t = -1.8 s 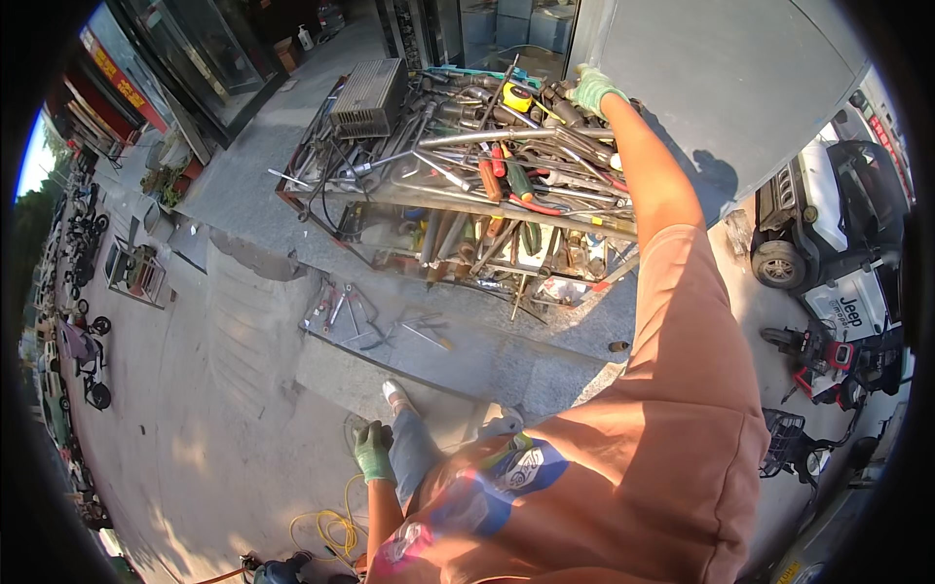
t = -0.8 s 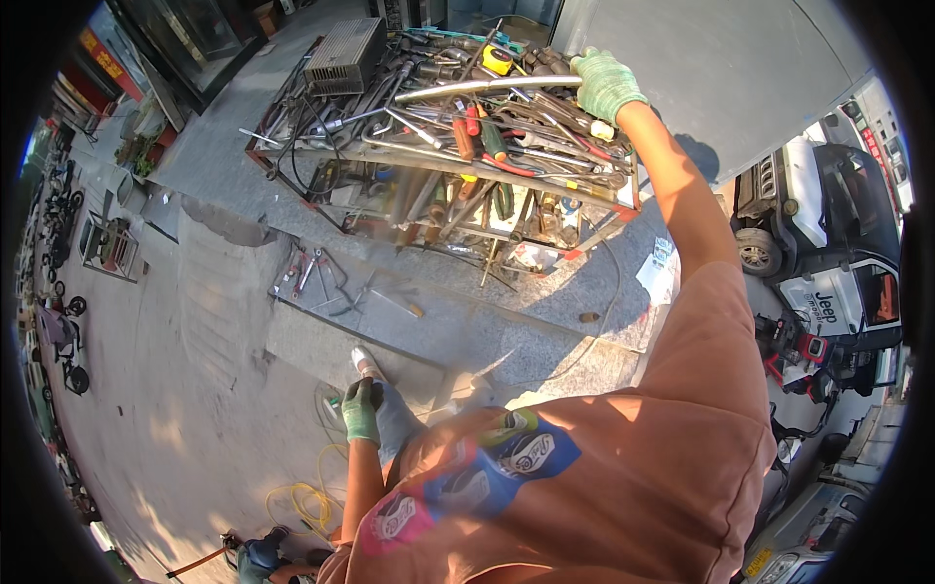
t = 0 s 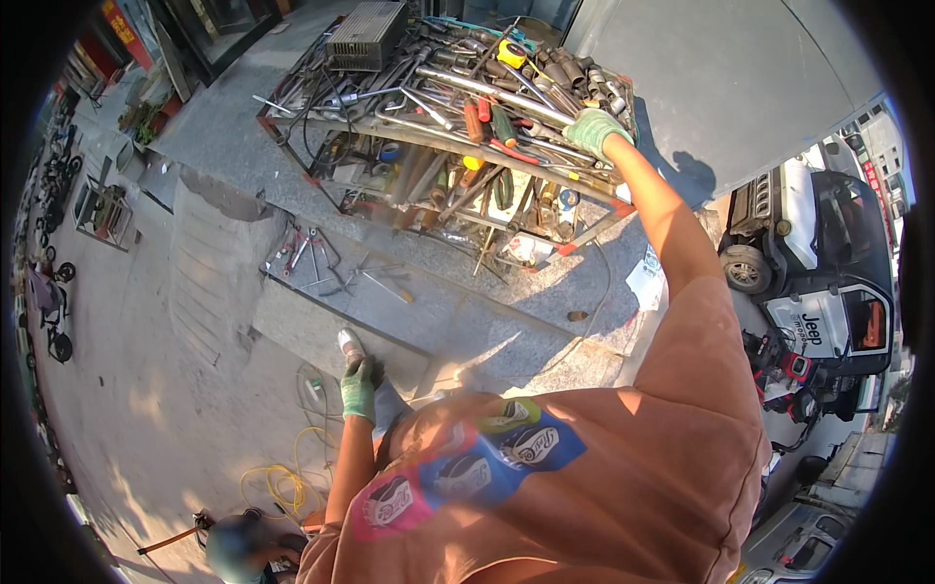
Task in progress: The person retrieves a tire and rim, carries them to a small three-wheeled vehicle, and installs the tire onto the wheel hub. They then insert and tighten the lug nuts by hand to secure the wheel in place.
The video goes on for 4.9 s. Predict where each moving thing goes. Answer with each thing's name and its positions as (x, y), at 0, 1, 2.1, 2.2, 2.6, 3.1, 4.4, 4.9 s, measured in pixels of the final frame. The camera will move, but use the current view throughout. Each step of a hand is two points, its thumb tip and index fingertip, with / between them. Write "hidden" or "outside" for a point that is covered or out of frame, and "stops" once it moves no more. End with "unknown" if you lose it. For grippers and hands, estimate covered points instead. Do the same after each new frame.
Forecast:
long shiny metal rods: (500, 95) (466, 288) hidden hidden hidden hidden hidden hidden
left hand: (368, 359)/(372, 358) (371, 360)/(376, 359) (332, 391)/(336, 390) (338, 387)/(341, 387) (351, 373)/(355, 371) (383, 360)/(388, 360) (282, 373)/(289, 372) (242, 372)/(245, 372)
right hand: (566, 130)/(579, 130) (528, 360)/(536, 369) (512, 191)/(507, 196) (509, 196)/(512, 201) (495, 247)/(494, 247) (564, 212)/(561, 207) (526, 127)/(537, 133) (490, 101)/(504, 104)

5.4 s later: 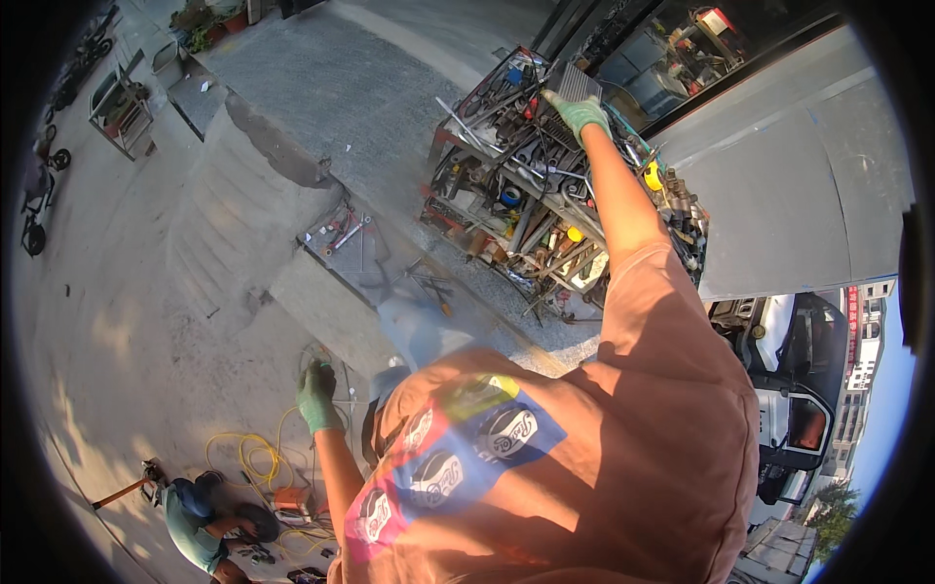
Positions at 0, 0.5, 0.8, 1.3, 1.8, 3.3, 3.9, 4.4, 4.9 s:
large grey ribbed battery charger with cables: (570, 99) (596, 99) (636, 20) outside outside (208, 381) (232, 451) (234, 489) (246, 471)
left hand: (313, 365)/(315, 361) (315, 315)/(318, 315) (310, 261)/(315, 261) (294, 245)/(302, 242) (257, 296)/(267, 288) (200, 423)/(193, 380) (213, 485)/(195, 448) (202, 482)/(189, 437) (236, 511)/(224, 474)
right hand: (548, 97)/(594, 98) (618, 92)/(600, 96) (678, 31)/(654, 24) unknown

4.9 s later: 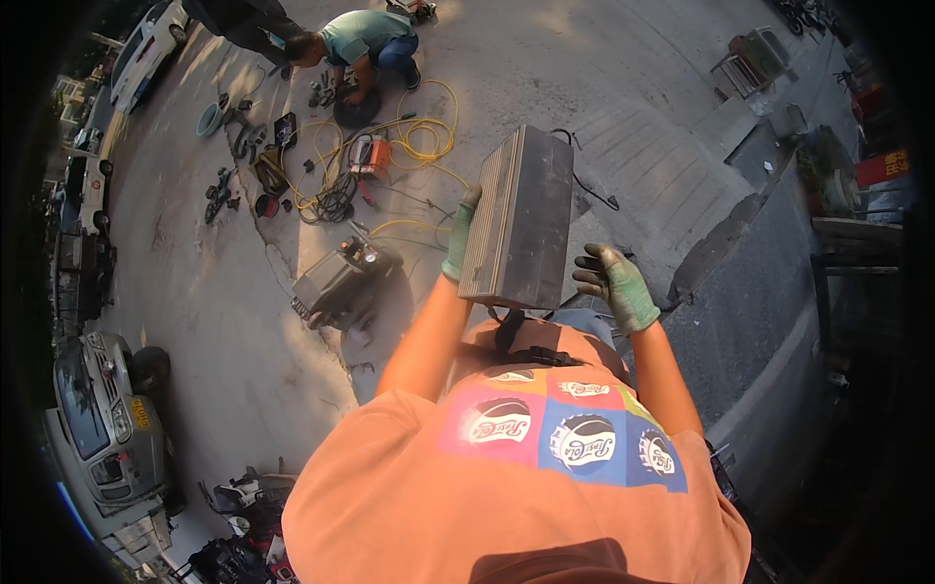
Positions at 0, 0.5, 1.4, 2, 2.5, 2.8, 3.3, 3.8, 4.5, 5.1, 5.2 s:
large grey ribbed battery charger with cables: (519, 216) (529, 214) (513, 143) (590, 147) (609, 125) (557, 170) (518, 133) (455, 220) (391, 268) (302, 351) (293, 359)
left hand: (480, 184)/(520, 187) (493, 189)/(500, 208) (504, 214)/(543, 229) (428, 162)/(482, 152) (409, 172)/(426, 164) (438, 145)/(486, 139) (317, 245)/(318, 238) (340, 346)/(335, 328) (344, 434)/(318, 448) (324, 482)/(318, 475) (316, 486)/(317, 470)
right hand: (598, 250)/(586, 246) (563, 233)/(549, 218) (565, 144)/(535, 139) (600, 170)/(577, 180) (648, 149)/(605, 157) (596, 177)/(562, 182) (581, 137)/(542, 151) (508, 188)/(485, 205) (434, 207)/(424, 229) (324, 290)/(324, 308) (313, 301)/(314, 319)

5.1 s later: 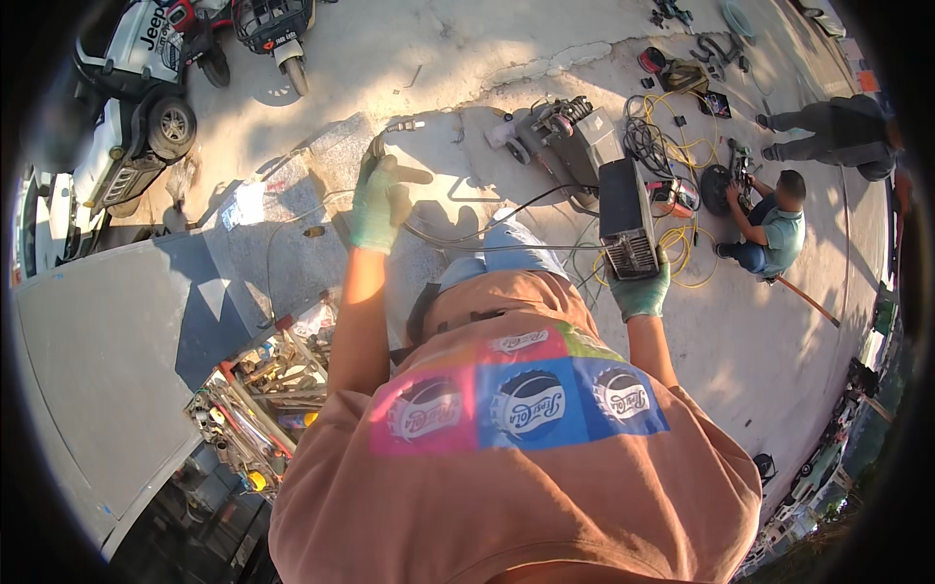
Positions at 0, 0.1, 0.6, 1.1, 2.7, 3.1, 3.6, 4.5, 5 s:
large grey ribbed battery charger with cables: (627, 219) (615, 191) (550, 38) outside outside outside outside outside outside
left hand: (386, 161)/(387, 137) (373, 139)/(396, 137) (359, 11)/(375, 10) outside outside outside outside outside outside
right hand: (662, 246)/(640, 231) (653, 223)/(630, 209) (596, 88)/(576, 74) (604, 19)/(588, 8) outside outside outside outside outside

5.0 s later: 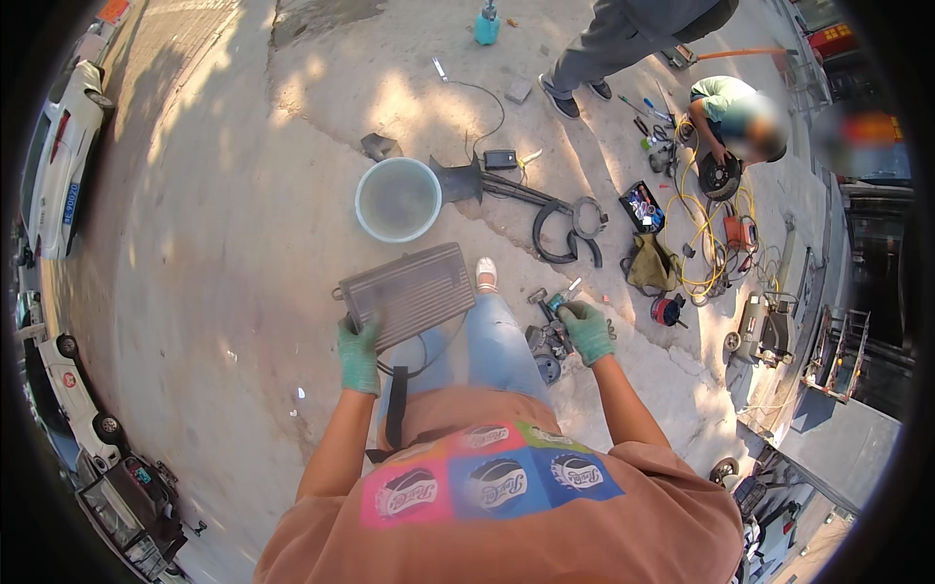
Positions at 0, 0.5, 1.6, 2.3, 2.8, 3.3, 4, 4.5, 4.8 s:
large grey ribbed battery charger with cables: (408, 293) (455, 233) (482, 217) (489, 202) (570, 239) (610, 389) (610, 506) (615, 539) (648, 542)
small dark blue battery charger with yellow-taped cable: (500, 159) (500, 159) (502, 162) (555, 80) (634, 280) (613, 465) (591, 531) (585, 564) (631, 571)
left hand: (380, 311)/(367, 310) (454, 250)/(421, 247) (483, 230)/(458, 224) (501, 242)/(487, 234) (564, 242)/(559, 235) (600, 387)/(596, 378) (626, 500)/(611, 488) (642, 537)/(624, 526) (664, 520)/(655, 527)
right hand: (562, 309)/(561, 305) (534, 205)/(531, 207) (506, 180)/(520, 165) (526, 119)/(567, 102) (583, 296)/(644, 311) (587, 468)/(625, 467) (576, 554)/(577, 532) (582, 573)/(582, 555) (627, 581)/(627, 563)

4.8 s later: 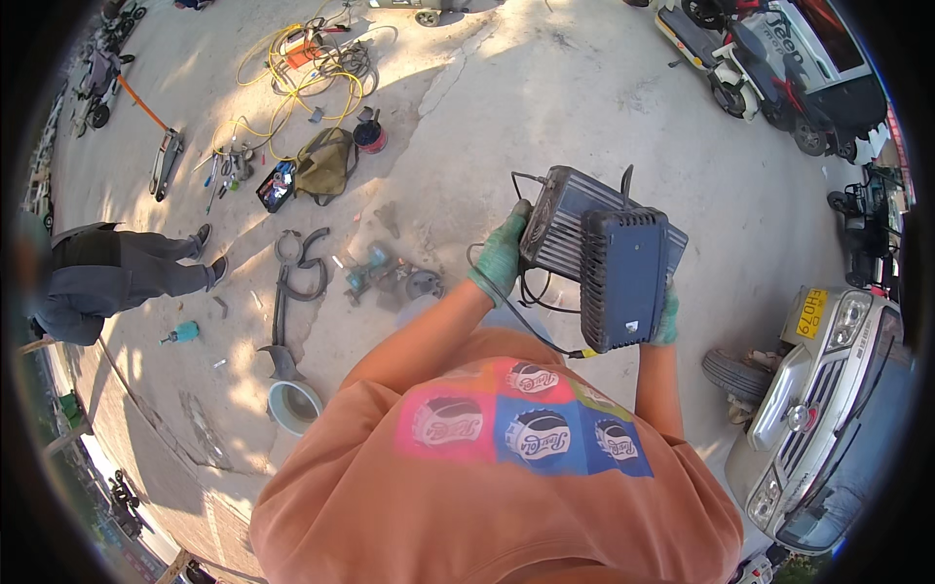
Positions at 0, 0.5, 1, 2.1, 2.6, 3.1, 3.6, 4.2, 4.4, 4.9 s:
large grey ribbed battery charger with cables: (577, 226) (555, 67) outside outside outside outside outside outside outside outside
small dark blue battery charger with yellow-taped cable: (625, 279) (615, 99) (607, 8) outside outside outside outside outside outside outside
left hand: (520, 203)/(546, 210) (507, 27)/(566, 33) outside outside outside outside outside outside outside outside
right hand: (665, 272)/(634, 254) (649, 80)/(609, 81) outside outside outside outside outside outside outside outside

